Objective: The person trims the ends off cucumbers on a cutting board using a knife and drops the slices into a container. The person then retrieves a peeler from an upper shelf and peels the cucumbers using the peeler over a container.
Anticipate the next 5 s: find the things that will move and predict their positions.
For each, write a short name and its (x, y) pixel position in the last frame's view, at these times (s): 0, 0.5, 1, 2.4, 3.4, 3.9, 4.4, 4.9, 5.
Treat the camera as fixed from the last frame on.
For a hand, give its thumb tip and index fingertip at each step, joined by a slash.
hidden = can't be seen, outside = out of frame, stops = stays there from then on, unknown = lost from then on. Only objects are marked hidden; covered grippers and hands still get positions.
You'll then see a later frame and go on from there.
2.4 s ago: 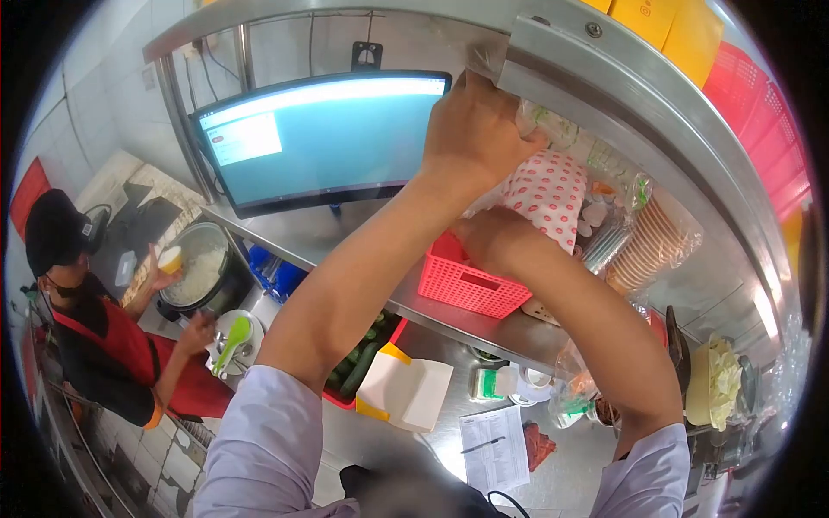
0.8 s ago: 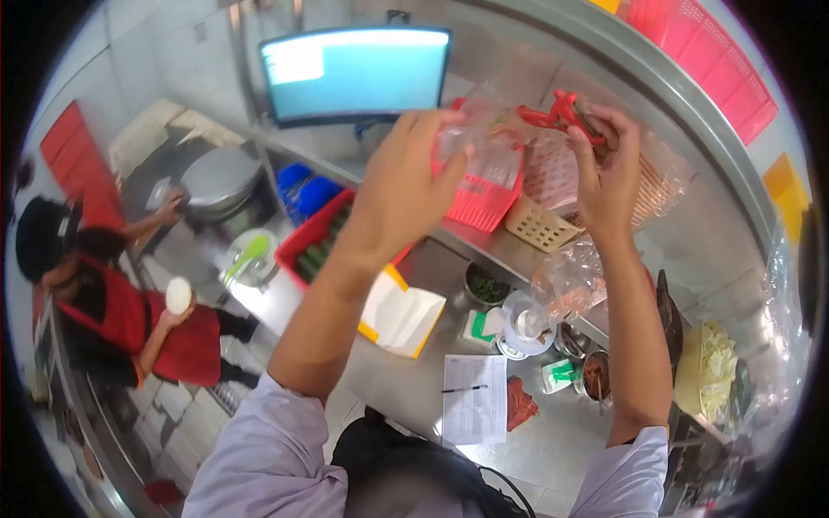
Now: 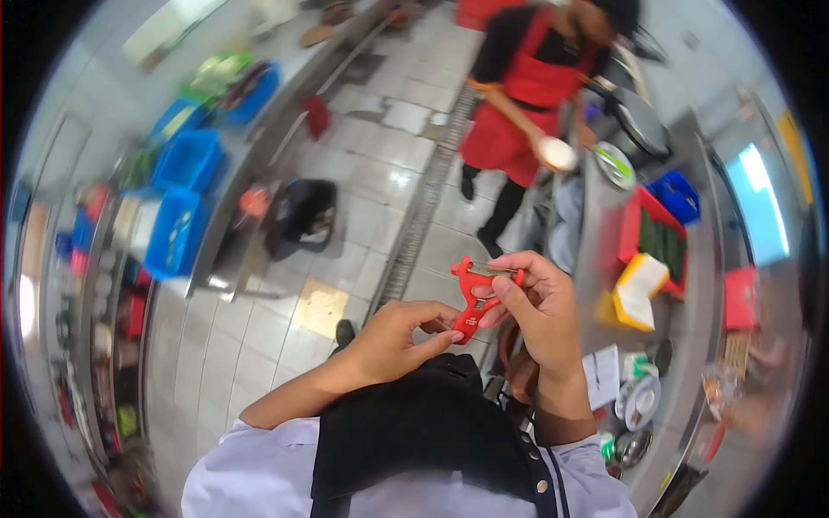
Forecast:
red vegetable peeler: (477, 295) (157, 290) (135, 309) (126, 260) (156, 269) (134, 240) (137, 226) stops
cucumber: hidden hidden hidden (119, 175) (136, 167) (113, 208) (124, 232) stops
left hand: (456, 341)/(465, 320) (172, 319)/(178, 312) (144, 329)/(148, 324) (122, 261)/(127, 266) (147, 163)/(143, 160) (124, 200)/(138, 198) (137, 222)/(153, 225) (140, 219)/(156, 216) (141, 219)/(158, 215)
right hand: (498, 280)/(489, 266) (150, 275)/(146, 265) (135, 312)/(140, 322) (122, 267)/(128, 259) (152, 272)/(157, 274) (129, 246)/(137, 244) (131, 233)/(140, 232) stops

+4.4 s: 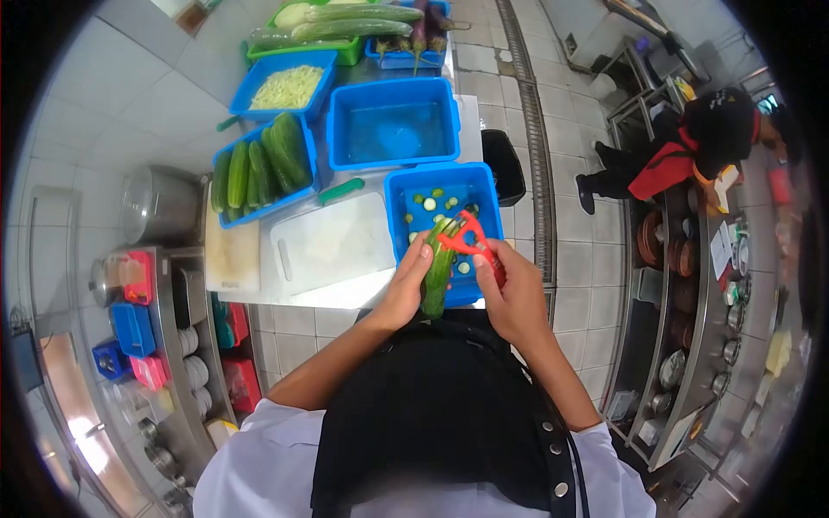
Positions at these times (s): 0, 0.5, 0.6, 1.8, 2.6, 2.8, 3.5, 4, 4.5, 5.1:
red vegetable peeler: (473, 242) (487, 233) (487, 233) (492, 270) (464, 294) (484, 261) (461, 292) (439, 243) (464, 209) (448, 292)
cucumber: (439, 268) (453, 254) (455, 254) (423, 213) (413, 227) (416, 222) (396, 209) (416, 225) (430, 238) (407, 226)
left hand: (425, 241)/(447, 233) (437, 231)/(453, 215) (440, 230)/(453, 214) (393, 189)/(420, 186) (377, 197)/(407, 197) (384, 189)/(408, 187) (368, 180)/(399, 183) (397, 189)/(428, 190) (420, 199)/(443, 200) (390, 190)/(421, 193)
right hand: (476, 260)/(480, 250) (489, 252)/(489, 243) (492, 249)/(492, 240) (498, 284)/(501, 281) (480, 302)/(484, 293) (494, 280)/(493, 266) (475, 302)/(478, 292) (450, 262)/(458, 247) (473, 234)/(476, 217) (465, 294)/(466, 282)

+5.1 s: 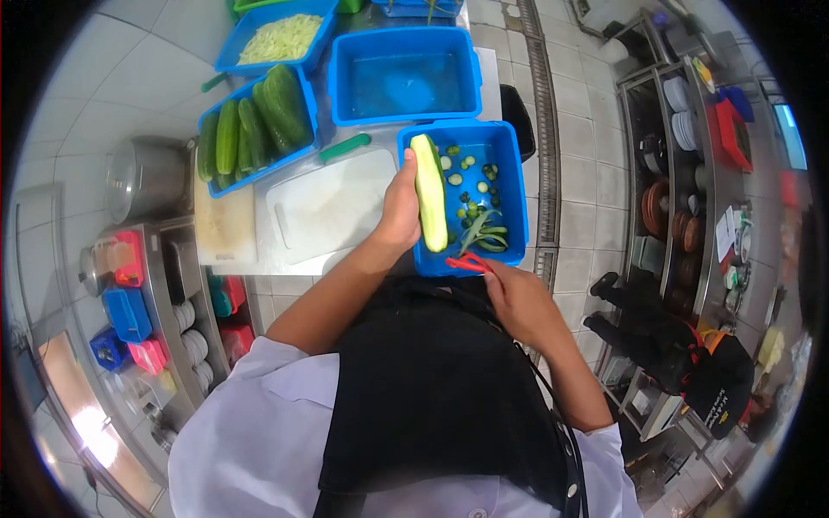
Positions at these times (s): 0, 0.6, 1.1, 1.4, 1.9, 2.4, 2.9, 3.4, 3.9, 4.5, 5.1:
red vegetable peeler: (471, 264) (470, 202) (500, 180) (474, 178) (460, 261) (463, 234) (452, 212) (478, 173) (480, 173) (450, 238) (475, 173)
cucumber: (430, 192) (445, 204) (441, 190) (455, 204) (423, 175) (410, 165) (419, 170) (446, 199) (449, 203) (409, 156) (452, 213)
left hand: (407, 149)/(440, 153) (425, 156)/(454, 159) (425, 139)/(455, 147) (438, 154)/(466, 154) (391, 131)/(426, 138) (366, 126)/(398, 130) (382, 123)/(419, 126) (420, 144)/(458, 146) (436, 156)/(463, 150) (374, 107)/(411, 108) (438, 160)/(470, 161)
right hand: (491, 268)/(490, 253) (481, 229)/(492, 206) (513, 208)/(517, 183) (486, 206)/(499, 176) (473, 277)/(478, 253) (473, 259)/(483, 223) (468, 241)/(473, 200) (496, 211)/(489, 175) (496, 206)/(486, 174) (465, 262)/(458, 238) (485, 207)/(482, 174)

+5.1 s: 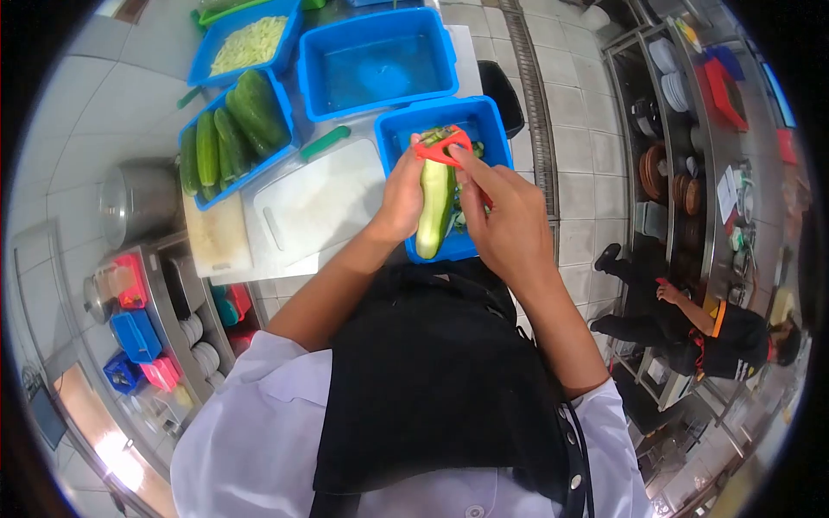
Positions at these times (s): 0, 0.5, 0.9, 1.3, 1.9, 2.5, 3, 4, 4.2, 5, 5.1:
red vegetable peeler: (451, 152) (435, 228) (459, 153) (434, 185) (429, 158) (441, 192) (452, 196) (449, 152) (452, 155) (441, 202) (441, 214)
cucumber: (437, 196) (397, 154) (419, 169) (407, 163) (412, 160) (394, 149) (396, 159) (432, 190) (429, 190) (408, 160) (400, 155)
left hand: (415, 143)/(450, 139) (355, 104)/(393, 101) (386, 113)/(426, 111) (371, 111)/(409, 106) (365, 107)/(394, 105) (339, 114)/(369, 111) (341, 126)/(372, 121) (401, 119)/(459, 125) (409, 119)/(464, 126) (365, 100)/(425, 102) (355, 99)/(412, 96)
right hand: (466, 186)/(459, 151) (457, 245)/(446, 224) (474, 179)/(467, 154) (451, 209)/(443, 185) (450, 190)/(440, 163) (459, 226)/(449, 194) (466, 224)/(456, 198) (462, 178)/(455, 153) (467, 181)/(460, 156) (457, 222)/(450, 199) (456, 232)/(448, 210)

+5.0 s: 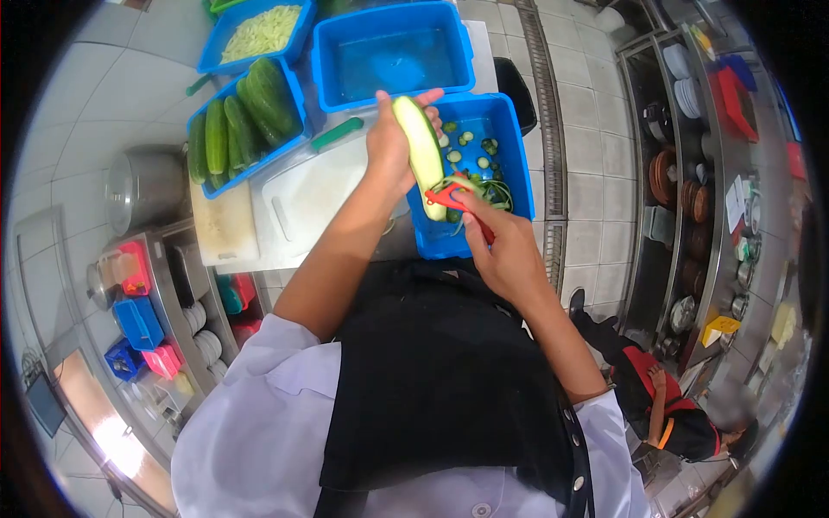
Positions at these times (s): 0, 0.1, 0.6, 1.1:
red vegetable peeler: (455, 199) (454, 211) (488, 235) (467, 165)
cucumber: (422, 155) (414, 150) (406, 172) (452, 207)
left hand: (381, 92)/(442, 97) (370, 91)/(428, 91) (389, 113)/(410, 126) (431, 159)/(455, 151)
right hand: (471, 220)/(464, 196) (469, 230)/(462, 208) (502, 251)/(495, 225) (484, 196)/(476, 170)

